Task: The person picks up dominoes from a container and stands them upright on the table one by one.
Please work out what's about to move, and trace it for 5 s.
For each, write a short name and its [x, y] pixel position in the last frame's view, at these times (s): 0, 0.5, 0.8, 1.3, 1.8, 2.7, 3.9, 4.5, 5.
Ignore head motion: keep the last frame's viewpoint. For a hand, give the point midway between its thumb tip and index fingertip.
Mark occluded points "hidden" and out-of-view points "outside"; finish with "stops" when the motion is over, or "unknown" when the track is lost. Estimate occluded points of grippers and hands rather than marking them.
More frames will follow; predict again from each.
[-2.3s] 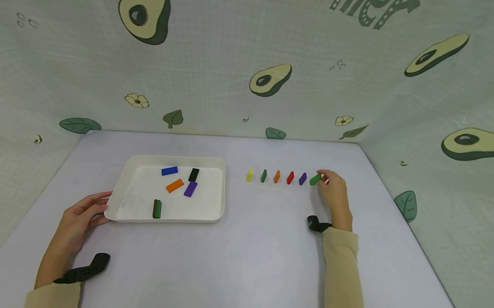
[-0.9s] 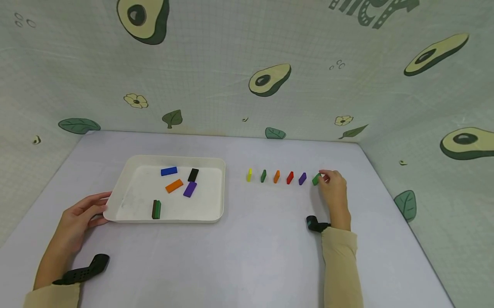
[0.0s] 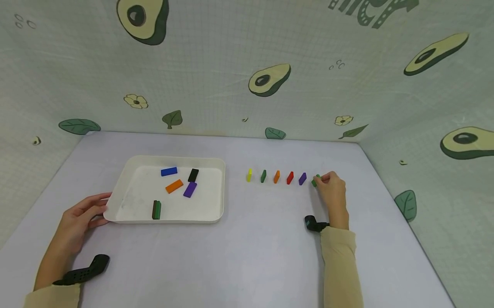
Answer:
right hand: [323, 180] [323, 184] [323, 183] [323, 183] [323, 183] [325, 174] [266, 174] [212, 188] [190, 195]

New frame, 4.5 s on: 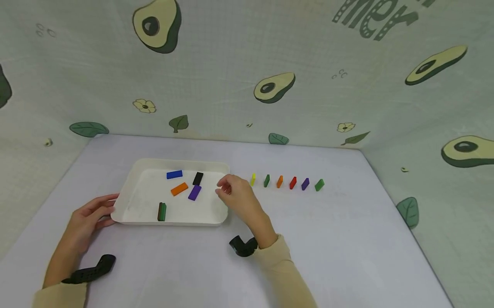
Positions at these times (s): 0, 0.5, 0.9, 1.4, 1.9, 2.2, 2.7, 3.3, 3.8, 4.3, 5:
purple domino: [194, 193] [194, 193] [193, 194] [194, 196] [194, 197] [194, 199] [195, 197] [195, 189] [201, 191] [216, 192] [243, 189]
right hand: [217, 191] [196, 197] [193, 199] [191, 196] [192, 198] [191, 202] [191, 200] [189, 192] [194, 185] [214, 191] [243, 189]

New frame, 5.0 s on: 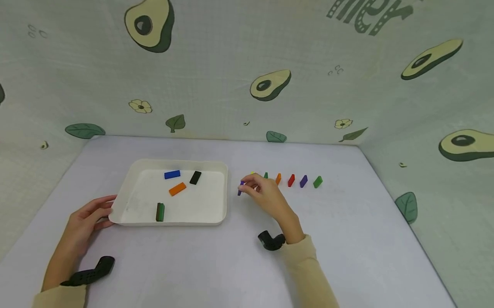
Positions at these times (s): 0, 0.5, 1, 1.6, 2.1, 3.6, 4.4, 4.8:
purple domino: [240, 188] [254, 188] [252, 193] stops
right hand: [241, 187] [254, 188] [253, 193] [252, 194] [252, 193] [218, 198] [176, 180] [170, 176]

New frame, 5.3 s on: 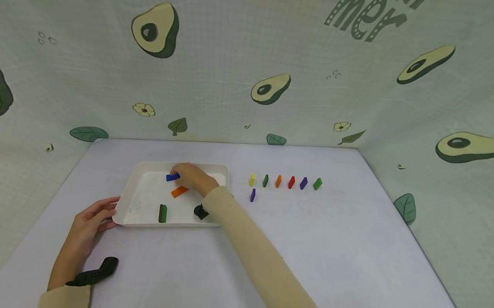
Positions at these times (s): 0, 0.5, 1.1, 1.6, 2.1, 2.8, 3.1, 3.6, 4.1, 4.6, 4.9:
blue domino: [173, 177] [173, 178] [171, 180] [171, 179] [173, 175] [205, 172] [226, 174] [257, 176] [270, 184] [269, 191] [268, 194]
right hand: [171, 179] [177, 181] [177, 183] [172, 180] [172, 172] [208, 170] [231, 172] [262, 177] [273, 182] [272, 191] [270, 193]

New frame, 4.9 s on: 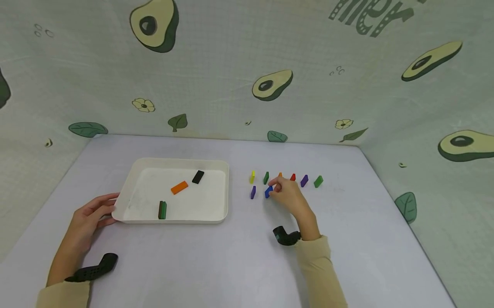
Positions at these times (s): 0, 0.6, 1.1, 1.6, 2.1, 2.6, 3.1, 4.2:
right hand: [271, 191] [269, 191] [268, 191] [268, 191] [269, 191] [268, 191] [268, 189] [227, 185]

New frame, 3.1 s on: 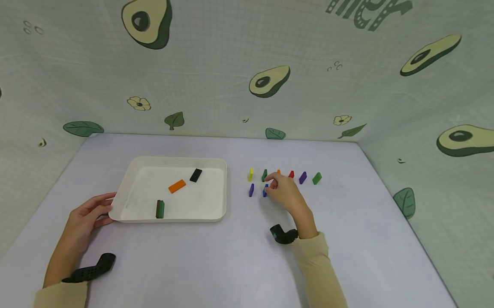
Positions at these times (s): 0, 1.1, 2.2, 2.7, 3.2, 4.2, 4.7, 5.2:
black domino: [196, 175] [196, 175] hidden [192, 179] [192, 182] [189, 177] [193, 174] [219, 179]
right hand: [266, 187] [224, 183] [186, 177] [190, 180] [192, 186] [187, 180] [192, 178] [219, 183]

